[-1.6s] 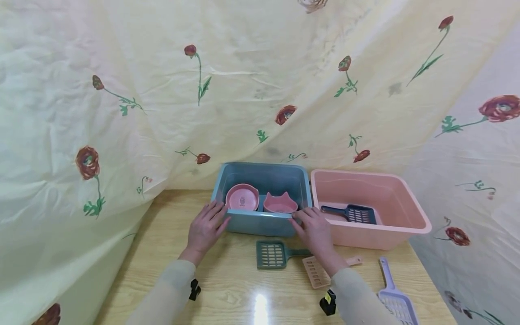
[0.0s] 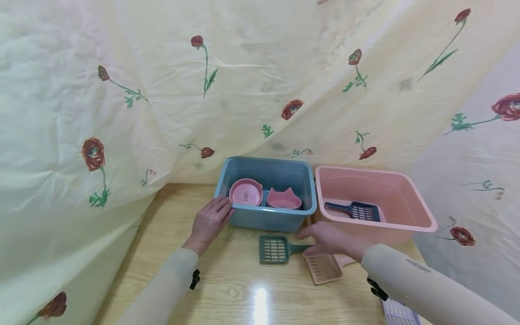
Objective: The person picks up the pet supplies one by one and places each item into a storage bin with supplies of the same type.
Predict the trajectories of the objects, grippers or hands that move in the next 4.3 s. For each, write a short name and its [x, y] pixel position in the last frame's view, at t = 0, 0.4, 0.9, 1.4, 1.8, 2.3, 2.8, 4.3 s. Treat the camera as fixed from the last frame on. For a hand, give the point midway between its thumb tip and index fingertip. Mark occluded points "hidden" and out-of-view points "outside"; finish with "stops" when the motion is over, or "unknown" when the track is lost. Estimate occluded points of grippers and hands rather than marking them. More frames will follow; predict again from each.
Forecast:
green litter scoop: [279, 250] [279, 250] [280, 249] [279, 249] [277, 252] [273, 264] [272, 270] [270, 196]
right hand: [307, 248] [306, 249] [305, 250] [303, 250] [299, 251] [294, 256] [291, 259] [287, 209]

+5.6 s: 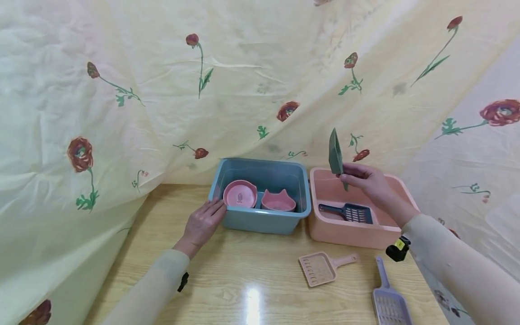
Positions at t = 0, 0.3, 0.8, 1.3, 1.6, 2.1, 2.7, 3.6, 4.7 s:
green litter scoop: [336, 157] [336, 161] [329, 178] [328, 189] [333, 211] stops
right hand: [349, 172] [347, 176] [342, 190] [346, 193] [346, 193] [340, 197] [342, 242] [349, 264] [347, 266]

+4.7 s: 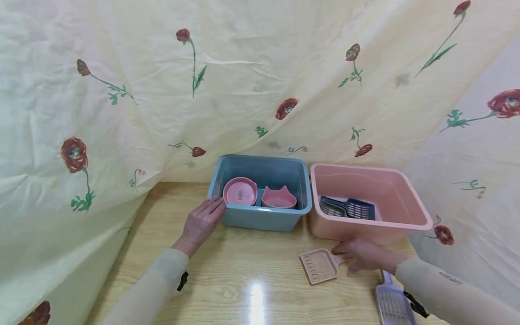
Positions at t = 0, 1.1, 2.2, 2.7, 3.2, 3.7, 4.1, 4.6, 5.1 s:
pink litter scoop: [326, 265] [322, 269] [314, 280] [297, 253] [307, 203] [321, 180] [328, 172] [344, 160] [351, 161]
right hand: [349, 263] [342, 264] [329, 268] [317, 250] [325, 210] [337, 190] [343, 184] [353, 175] [358, 176]

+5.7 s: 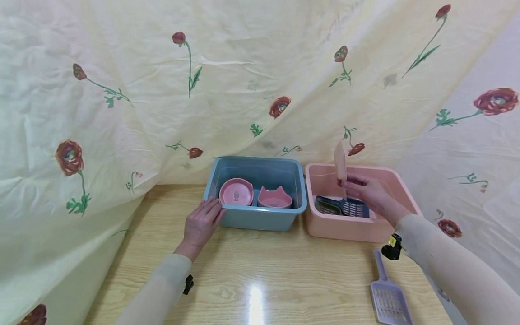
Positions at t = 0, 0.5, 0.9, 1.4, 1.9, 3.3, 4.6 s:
pink litter scoop: [341, 167] [328, 211] stops
right hand: [351, 179] [354, 182] [352, 191] [368, 220] [381, 259] [385, 278] [389, 278]

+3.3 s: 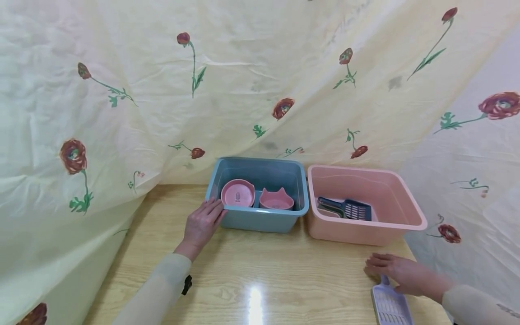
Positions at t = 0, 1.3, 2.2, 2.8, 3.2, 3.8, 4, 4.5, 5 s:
lavender litter scoop: [388, 296] [389, 297] [369, 300] [353, 303] [333, 299] [313, 255] [312, 236] [325, 194] [337, 168]
right hand: [387, 281] [391, 282] [378, 290] [366, 294] [349, 291] [330, 259] [328, 246] [331, 211] [340, 187]

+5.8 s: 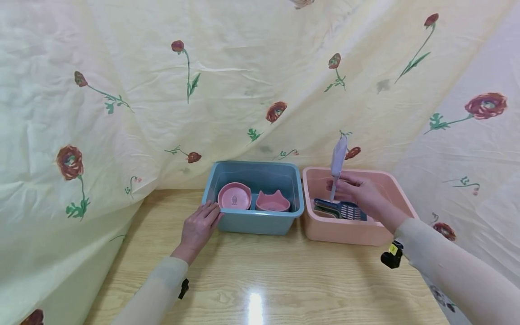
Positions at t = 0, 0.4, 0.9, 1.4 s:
lavender litter scoop: [338, 162] [336, 174] [329, 190] [337, 207]
right hand: [343, 179] [347, 188] [351, 194] [355, 193]

